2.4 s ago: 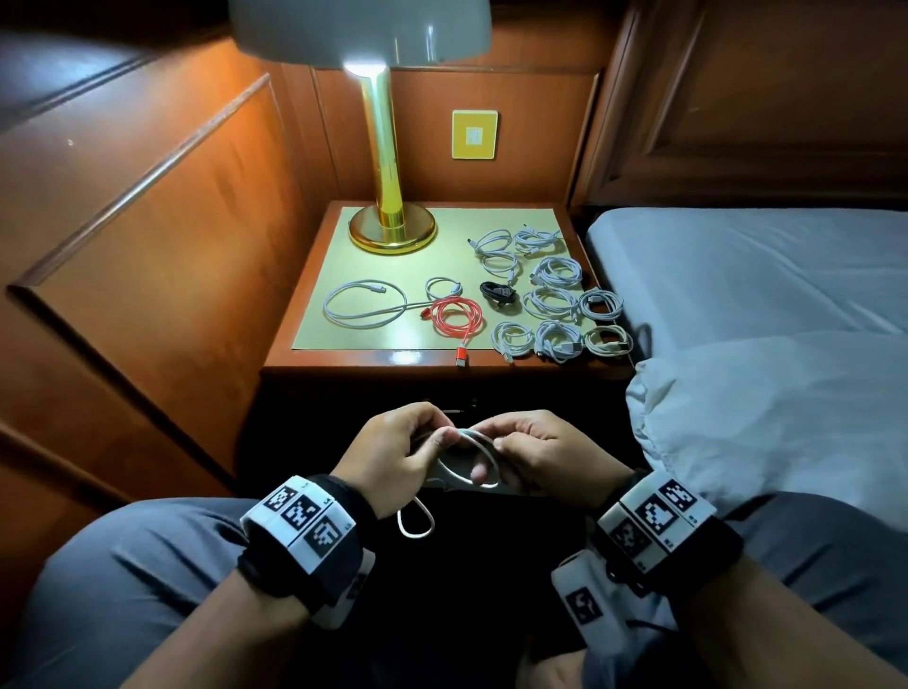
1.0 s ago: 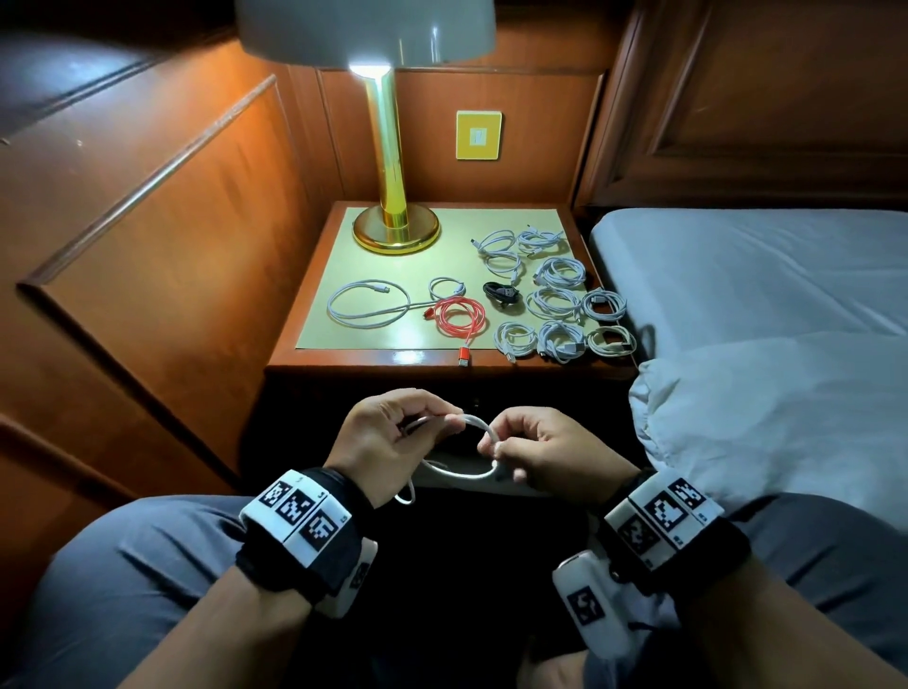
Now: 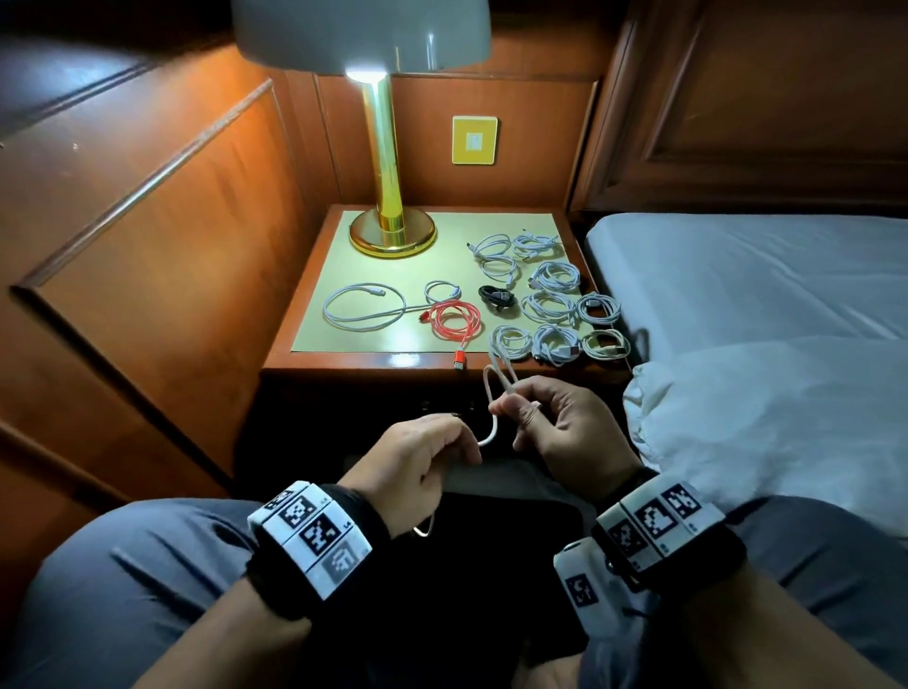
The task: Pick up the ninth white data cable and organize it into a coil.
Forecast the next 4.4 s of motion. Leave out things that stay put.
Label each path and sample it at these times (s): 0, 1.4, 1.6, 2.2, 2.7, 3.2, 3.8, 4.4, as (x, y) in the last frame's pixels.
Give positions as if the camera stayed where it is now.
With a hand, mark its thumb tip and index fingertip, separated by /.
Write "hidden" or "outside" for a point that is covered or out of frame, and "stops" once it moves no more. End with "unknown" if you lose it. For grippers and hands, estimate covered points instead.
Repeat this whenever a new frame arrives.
white data cable: (494, 402) (467, 445) (496, 406) (473, 456) (519, 392) (494, 421) (499, 443) (520, 402)
left hand: (443, 450)/(471, 455) (450, 410)/(463, 433) (430, 404)/(439, 399) (461, 422)/(462, 423) (392, 387)/(402, 391) (483, 444)/(483, 456) (407, 404)/(412, 417) (474, 455)/(484, 456)
right hand: (506, 400)/(500, 412) (491, 402)/(484, 447) (543, 367)/(544, 403) (479, 425)/(474, 465) (572, 345)/(580, 389) (502, 410)/(501, 443) (523, 384)/(549, 432) (559, 349)/(568, 403)

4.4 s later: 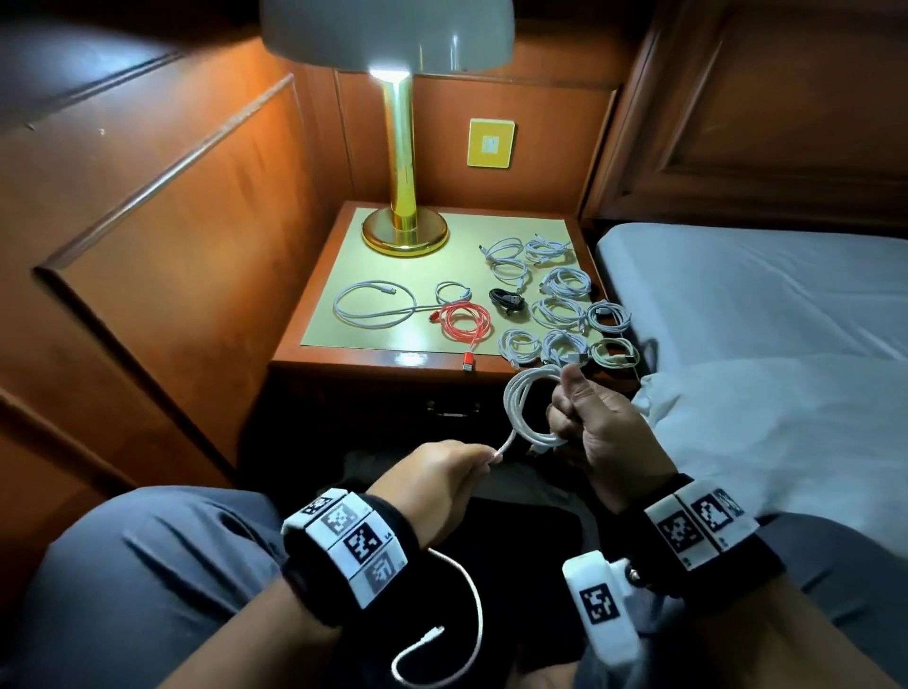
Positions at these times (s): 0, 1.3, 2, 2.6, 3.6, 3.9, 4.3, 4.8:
white data cable: (531, 406) (492, 451) (489, 459) (485, 453) (487, 439) stops
left hand: (482, 457)/(492, 459) (490, 448)/(472, 451) (446, 403)/(439, 419) (471, 446)/(476, 436) (454, 414)/(467, 402) (465, 415)/(473, 417) (488, 456)/(487, 407) (441, 438)/(466, 421)
right hand: (573, 354)/(580, 409) (488, 434)/(493, 471) (505, 399)/(525, 455) (505, 401)/(511, 447) (517, 393)/(521, 436) (507, 399)/(512, 442) (502, 396)/(482, 423) (501, 398)/(504, 429)

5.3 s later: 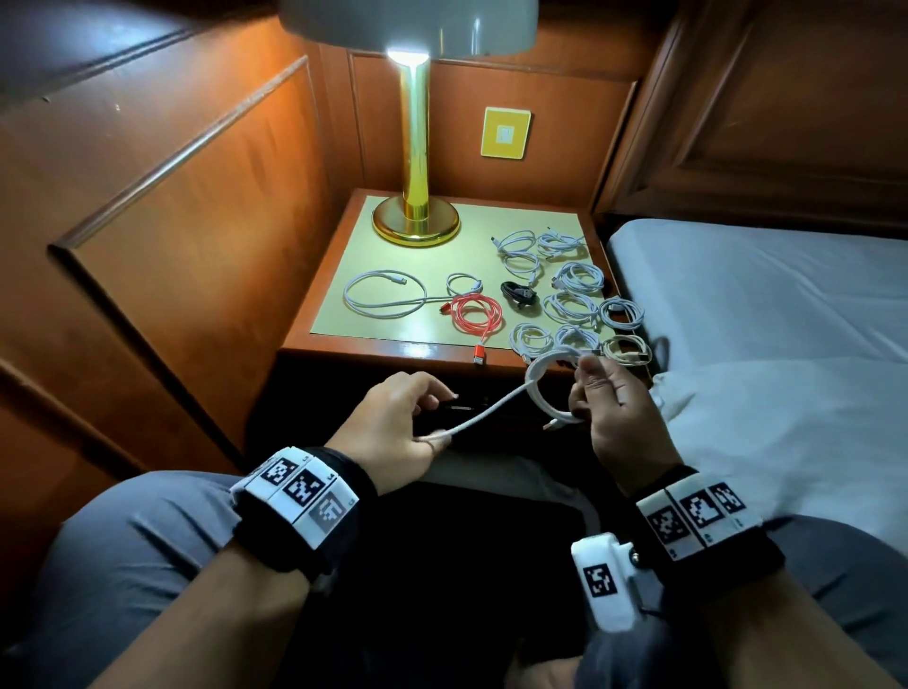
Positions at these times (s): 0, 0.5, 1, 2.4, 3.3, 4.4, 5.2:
white data cable: (550, 386) (522, 402) (499, 417) (471, 412) (462, 404) (486, 456) (483, 445)
left hand: (448, 440)/(455, 406) (501, 437)/(488, 439) (500, 419)/(495, 422) (451, 371)/(453, 409) (441, 367)/(462, 376) (494, 419)/(496, 442) (474, 409)/(485, 437)
right hand: (582, 356)/(568, 385) (556, 374)/(548, 414) (538, 382)/(529, 425) (493, 423)/(484, 427) (483, 431)/(493, 461) (511, 412)/(508, 433) (484, 448)/(491, 438)

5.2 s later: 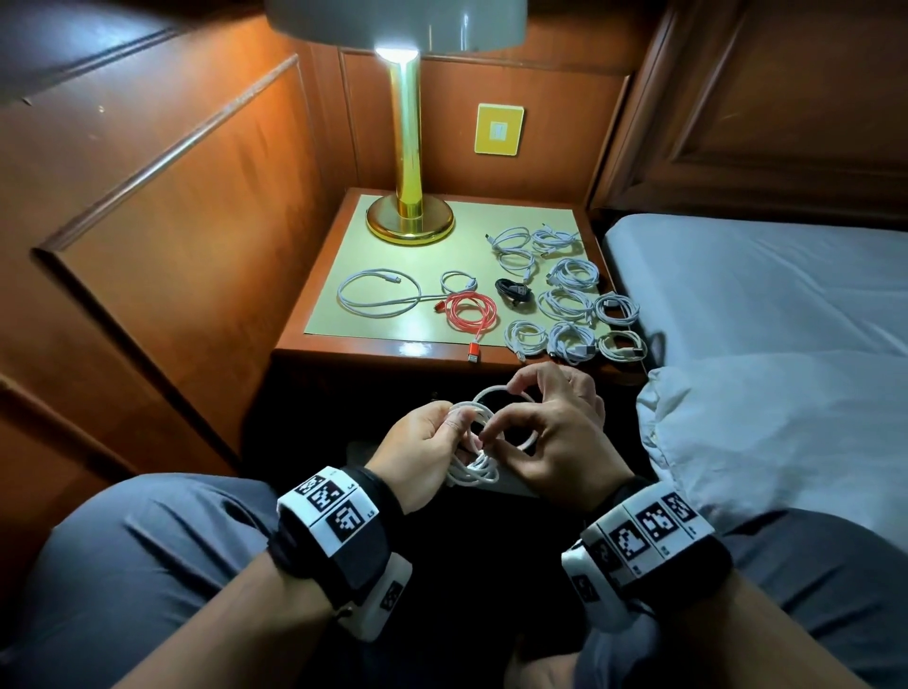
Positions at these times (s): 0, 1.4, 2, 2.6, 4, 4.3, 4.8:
white data cable: (475, 443) (481, 432) (427, 400) (441, 402) (497, 417) (506, 407) (484, 452)
left hand: (466, 407)/(477, 435) (473, 399)/(475, 426) (405, 369)/(409, 391) (413, 365)/(423, 391) (467, 391)/(448, 407) (447, 378)/(447, 386) (472, 414)/(473, 430)
right hand: (477, 446)/(484, 436) (470, 440)/(479, 437) (588, 389)/(579, 391) (576, 348)/(566, 365) (512, 392)/(508, 412) (525, 388)/(516, 406) (486, 424)/(488, 432)

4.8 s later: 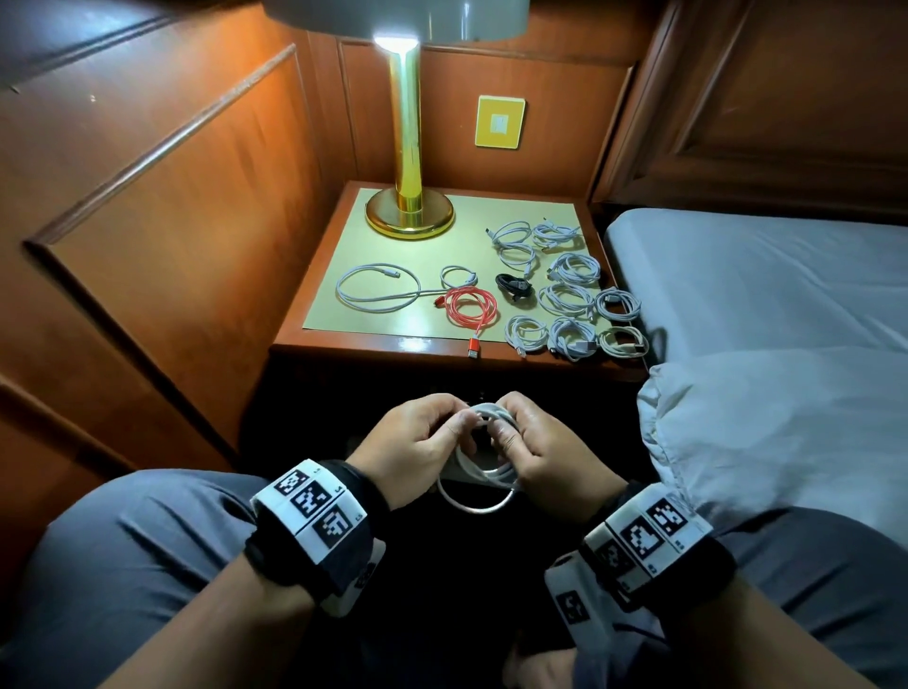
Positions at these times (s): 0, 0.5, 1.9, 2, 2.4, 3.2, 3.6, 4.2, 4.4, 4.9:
white data cable: (484, 449) (439, 377) (464, 403) (472, 417) (470, 435) (476, 435) (489, 426) (473, 415) (448, 378) (443, 289)
left hand: (472, 410)/(473, 426) (400, 357)/(421, 376) (431, 382)/(442, 403) (447, 394)/(455, 418) (465, 402)/(464, 431) (470, 400)/(476, 423) (476, 400)/(481, 426) (458, 397)/(458, 410) (434, 362)/(428, 381) (405, 283)/(403, 307)
right hand: (486, 420)/(488, 428) (484, 409)/(481, 411) (502, 399)/(500, 380) (499, 401)/(495, 384) (481, 417)/(478, 385) (492, 415)/(473, 404) (494, 400)/(486, 408) (479, 390)/(472, 379) (461, 367)/(460, 356) (463, 279)/(463, 274)

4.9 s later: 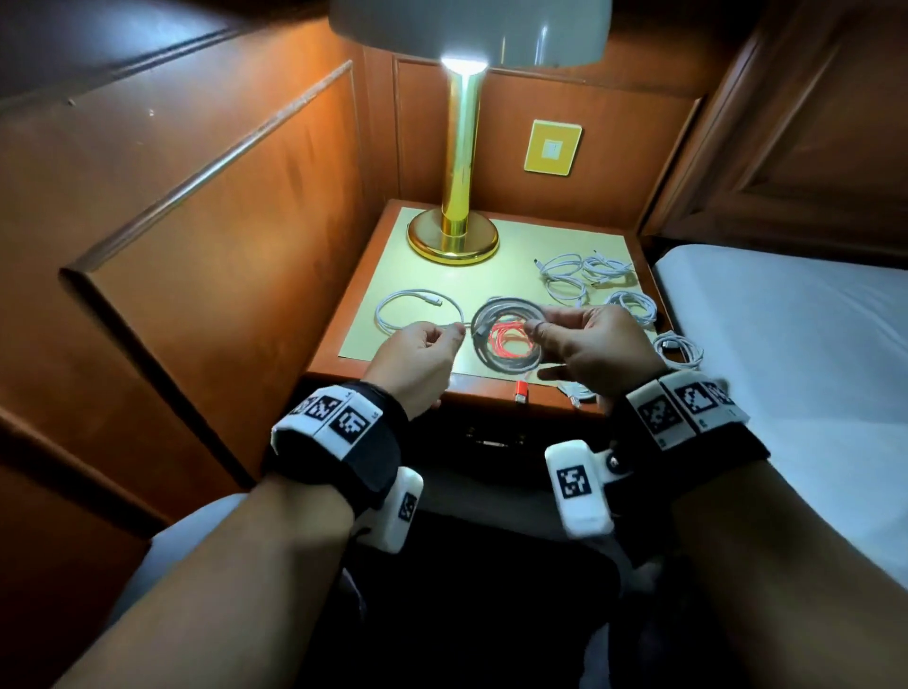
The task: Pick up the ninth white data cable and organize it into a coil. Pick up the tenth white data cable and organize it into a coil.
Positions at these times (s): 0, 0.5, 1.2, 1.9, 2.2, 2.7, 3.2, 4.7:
white data cable: (506, 335) (516, 298) (430, 322) (431, 335) stops
white data cable: (420, 308) (435, 312) (336, 274) (386, 300) (426, 445) (581, 636) (531, 488) (551, 546)
left hand: (461, 323)/(455, 347) (434, 340)/(422, 320) (345, 292)/(344, 306) (376, 286)/(376, 299) (409, 411)/(397, 444) (540, 550)/(550, 560) (462, 468)/(470, 487) (531, 537)/(518, 533)
right hand: (526, 323)/(525, 317) (528, 295)/(532, 296) (439, 319)/(449, 321) (423, 346)/(407, 318) (446, 496)/(442, 490) (582, 553)/(579, 505) (577, 514)/(607, 552) (586, 527)/(541, 551)

